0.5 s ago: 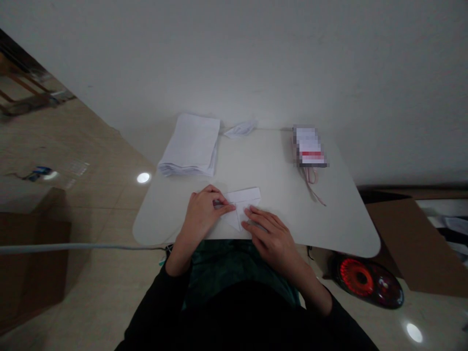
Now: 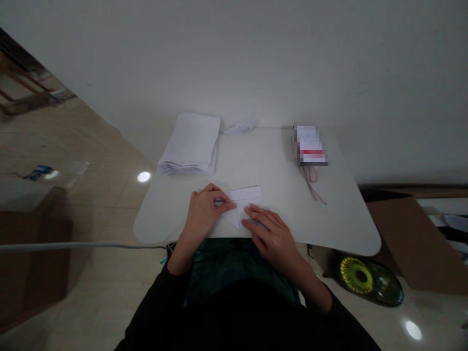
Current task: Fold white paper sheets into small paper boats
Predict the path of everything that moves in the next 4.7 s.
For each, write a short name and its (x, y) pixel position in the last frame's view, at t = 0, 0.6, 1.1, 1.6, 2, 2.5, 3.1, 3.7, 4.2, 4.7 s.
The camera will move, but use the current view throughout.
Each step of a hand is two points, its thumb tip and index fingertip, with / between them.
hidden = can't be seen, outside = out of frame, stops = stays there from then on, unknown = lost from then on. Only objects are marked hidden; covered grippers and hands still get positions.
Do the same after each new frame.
left hand: (234, 202)/(230, 204) (236, 205)/(230, 204) (236, 205)/(229, 205) (234, 204)/(228, 197) (235, 204)/(227, 196) (221, 210)/(225, 201) (228, 241)/(239, 231) (227, 245)/(240, 231) (220, 225)/(226, 212) (221, 233)/(231, 221)
right hand: (255, 231)/(242, 223) (254, 233)/(238, 221) (252, 232)/(236, 219) (249, 229)/(234, 218) (246, 227)/(232, 217) (247, 223)/(231, 219) stops

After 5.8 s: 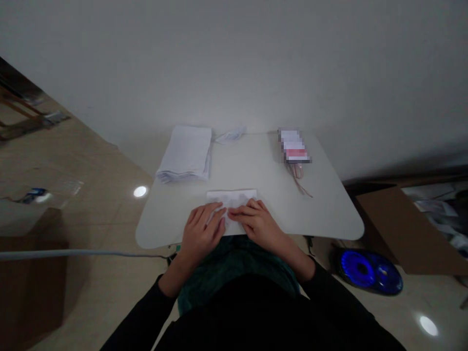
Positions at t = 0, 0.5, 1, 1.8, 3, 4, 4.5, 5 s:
left hand: (222, 219)/(226, 210) (214, 216)/(215, 210) (230, 242)/(241, 235) (210, 212)/(215, 208) (228, 222)/(231, 212) (235, 222)/(235, 205) (222, 220)/(231, 208) (230, 212)/(230, 210)
right hand: (240, 220)/(227, 217) (240, 221)/(226, 217) (239, 220)/(227, 218) (240, 219)/(226, 216) (239, 225)/(226, 217) (247, 217)/(247, 212) (245, 213)/(239, 210) (233, 209)/(232, 212)

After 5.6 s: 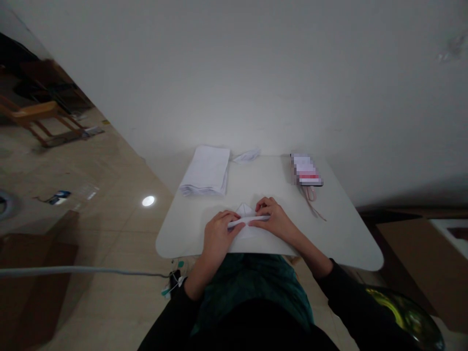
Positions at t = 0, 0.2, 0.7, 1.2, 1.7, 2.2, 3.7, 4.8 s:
left hand: (243, 223)/(241, 225) (244, 223)/(241, 223) (243, 222)/(243, 218) (240, 220)/(244, 213) (244, 216)/(247, 216) (243, 221)/(246, 219) (221, 234)/(233, 224) (255, 238)/(256, 221)
right hand: (249, 223)/(254, 222) (247, 223)/(255, 221) (247, 223)/(254, 213) (261, 209)/(264, 205) (258, 218)/(250, 221) (256, 221)/(245, 220) (264, 217)/(256, 213) (267, 215)/(260, 212)

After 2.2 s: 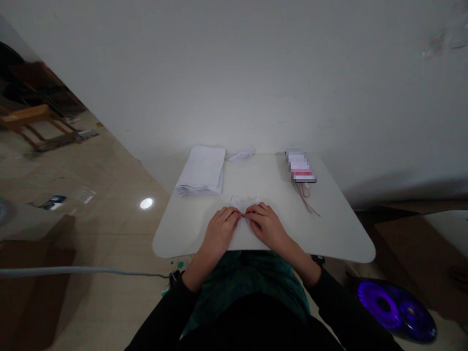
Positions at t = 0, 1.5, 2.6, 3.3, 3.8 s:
folded white paper sheet: (244, 212) (241, 214) (243, 211) (243, 215) (244, 224)
left hand: (239, 219)/(242, 217) (218, 232)/(229, 223) (251, 236)/(251, 219) (246, 249)/(247, 229) (234, 258)/(239, 254)
right hand: (252, 219)/(241, 218) (260, 214)/(252, 211) (263, 213)/(256, 210) (265, 228)/(253, 219) (243, 254)/(230, 236)

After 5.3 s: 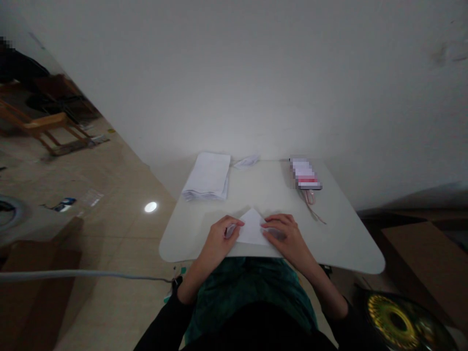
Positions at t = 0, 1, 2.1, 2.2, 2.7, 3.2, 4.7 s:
folded white paper sheet: (252, 229) (250, 239) (252, 235) (252, 235) (251, 231) (253, 230) (253, 224)
left hand: (239, 228)/(244, 226) (244, 259)/(246, 243) (243, 234)/(243, 230) (243, 233)/(244, 229) (253, 232)/(246, 222) (242, 232)/(241, 225) (247, 241)/(246, 216)
right hand: (265, 231)/(262, 227) (263, 260)/(258, 241) (259, 231)/(266, 234) (260, 230)/(266, 232) (262, 230)/(258, 229) (272, 239)/(263, 233) (262, 228)/(266, 220)

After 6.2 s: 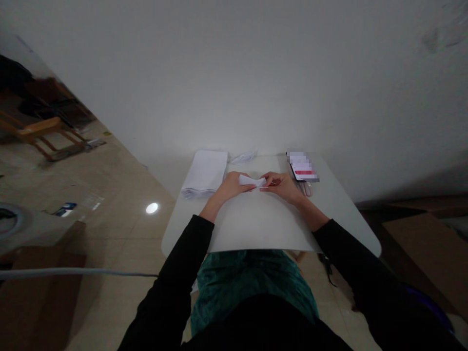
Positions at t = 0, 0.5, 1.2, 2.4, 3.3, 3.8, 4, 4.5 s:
folded white paper sheet: (252, 182) (256, 186) (255, 186) (251, 187) (254, 168) stops
left hand: (255, 187)/(253, 185) (256, 185)/(255, 183) (256, 189)/(255, 178) (256, 187)/(255, 177) (244, 166)/(242, 165) (240, 162)/(241, 159) stops
right hand: (261, 191)/(267, 189) (268, 176)/(266, 180) (262, 187)/(257, 188) (259, 190)/(265, 187) (269, 176)/(271, 174) stops

